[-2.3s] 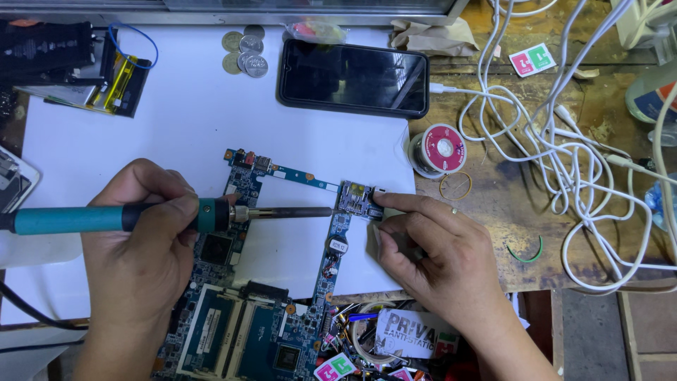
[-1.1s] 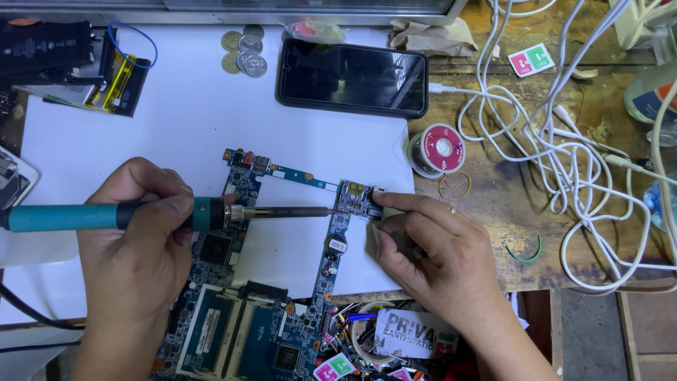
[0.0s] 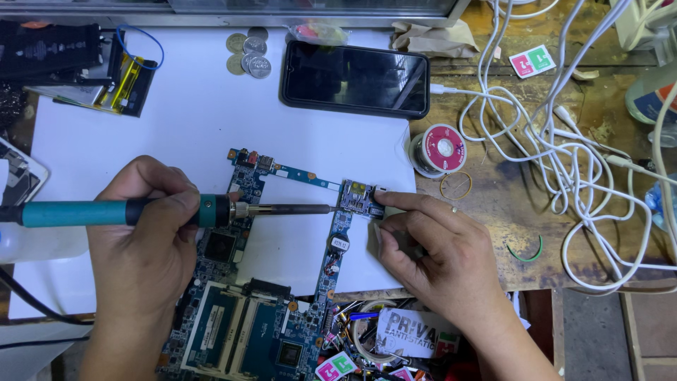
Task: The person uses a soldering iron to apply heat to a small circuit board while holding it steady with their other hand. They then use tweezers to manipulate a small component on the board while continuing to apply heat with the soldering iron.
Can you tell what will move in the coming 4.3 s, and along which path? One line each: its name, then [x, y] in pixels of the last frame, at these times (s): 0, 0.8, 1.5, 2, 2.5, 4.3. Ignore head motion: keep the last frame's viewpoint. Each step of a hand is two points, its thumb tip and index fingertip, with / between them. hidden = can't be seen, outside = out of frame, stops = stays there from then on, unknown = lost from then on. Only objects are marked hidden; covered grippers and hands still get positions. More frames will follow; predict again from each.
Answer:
right hand: [381, 237]/[390, 231] [381, 237]/[390, 230] [380, 237]/[389, 231] [380, 238]/[389, 234] [380, 243]/[389, 238] outside

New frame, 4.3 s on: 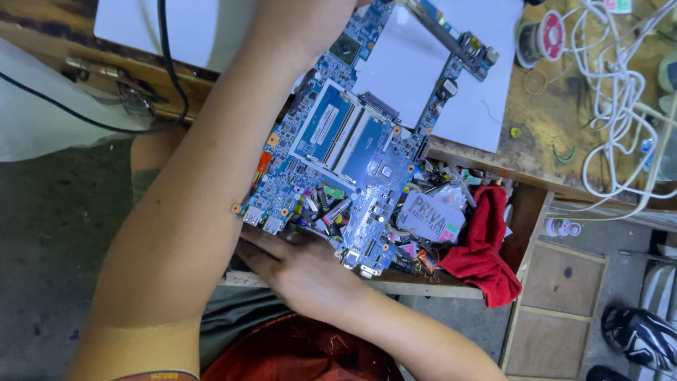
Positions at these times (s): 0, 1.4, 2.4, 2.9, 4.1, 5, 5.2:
teal and black soldering iron: hidden outside [369, 14] [377, 18] [379, 27] [373, 31] [370, 32]
metal tweezers: hidden [586, 142] [542, 155] [545, 151] [543, 148] [545, 144] [541, 148]
right hand: [271, 275]/[248, 248] [605, 158]/[594, 147] [564, 158]/[562, 155] [564, 150]/[562, 151] [563, 147]/[558, 151] [566, 145]/[566, 144] [562, 149]/[562, 146]

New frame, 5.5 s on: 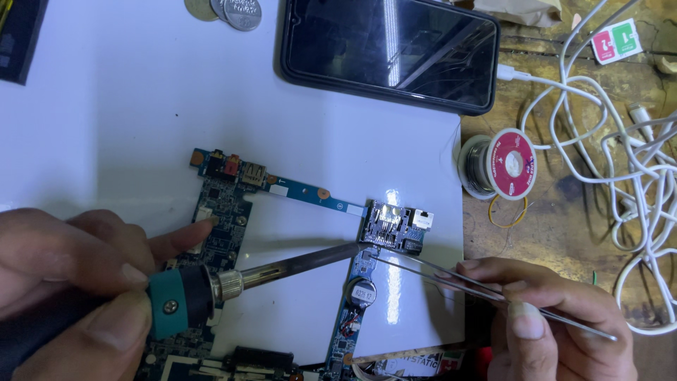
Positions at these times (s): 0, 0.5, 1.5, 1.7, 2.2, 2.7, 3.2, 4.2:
left hand: [140, 291]/[128, 265] [140, 274]/[126, 250] [143, 282]/[127, 251] [142, 295]/[128, 254] [130, 276]/[119, 250] [142, 285]/[127, 254] [141, 272]/[128, 250] [141, 276]/[129, 253]

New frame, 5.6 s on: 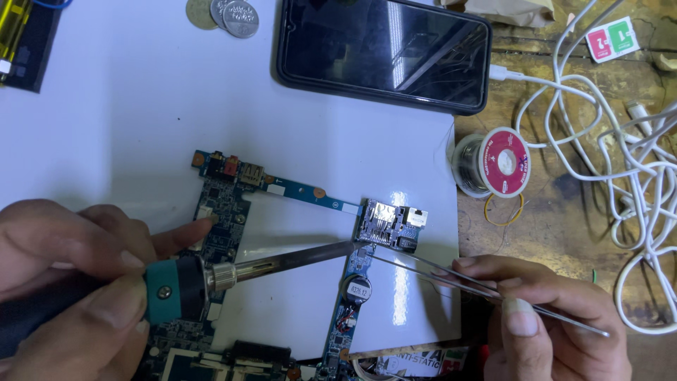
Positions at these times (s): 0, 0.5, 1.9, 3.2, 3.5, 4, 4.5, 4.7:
left hand: [139, 270]/[125, 259] [142, 273]/[124, 250] [137, 271]/[131, 246] [140, 271]/[128, 255] [138, 271]/[125, 246] [137, 274]/[126, 247] [138, 275]/[130, 251] [142, 271]/[130, 264]

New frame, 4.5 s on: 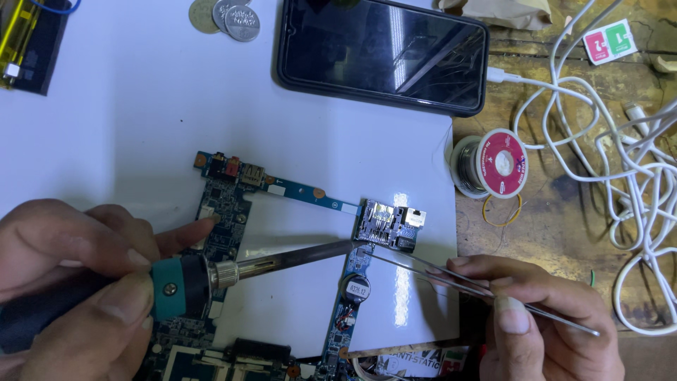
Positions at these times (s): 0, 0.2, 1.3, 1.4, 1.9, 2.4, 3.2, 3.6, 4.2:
teal and black soldering iron: [168, 288] [169, 287] [161, 287] [167, 286] [169, 284] [161, 286] [162, 272] [167, 281] [168, 278]
left hand: [140, 273]/[133, 250] [144, 269]/[132, 263] [131, 270]/[118, 261] [133, 272]/[121, 266] [138, 271]/[133, 246] [116, 268]/[115, 257] [114, 246]/[102, 232] [127, 245]/[110, 252] [129, 235]/[115, 243]

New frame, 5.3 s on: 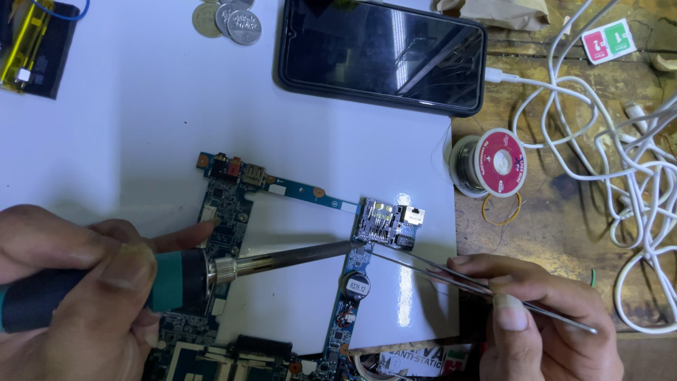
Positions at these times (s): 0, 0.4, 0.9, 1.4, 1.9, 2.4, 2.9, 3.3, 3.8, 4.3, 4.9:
metal tweezers: [484, 289] [484, 288] [484, 288] [489, 286] [488, 283] [498, 280] stops
left hand: [129, 248]/[112, 265] [136, 236]/[121, 255] [136, 237]/[123, 258] [139, 234]/[125, 254] [125, 239]/[125, 258] [130, 233]/[114, 254] [139, 233]/[121, 256] [131, 232]/[115, 250] [132, 229]/[122, 256] [121, 225]/[108, 249] [130, 232]/[119, 254]
right hand: [512, 292]/[522, 283] [512, 292]/[519, 284] [512, 293]/[520, 284] [517, 292]/[524, 286] [518, 288]/[525, 283] [530, 288]/[537, 281] [531, 283]/[538, 277] [532, 284]/[539, 278] [532, 284]/[538, 278] [534, 284]/[536, 277] [538, 281]/[544, 274]

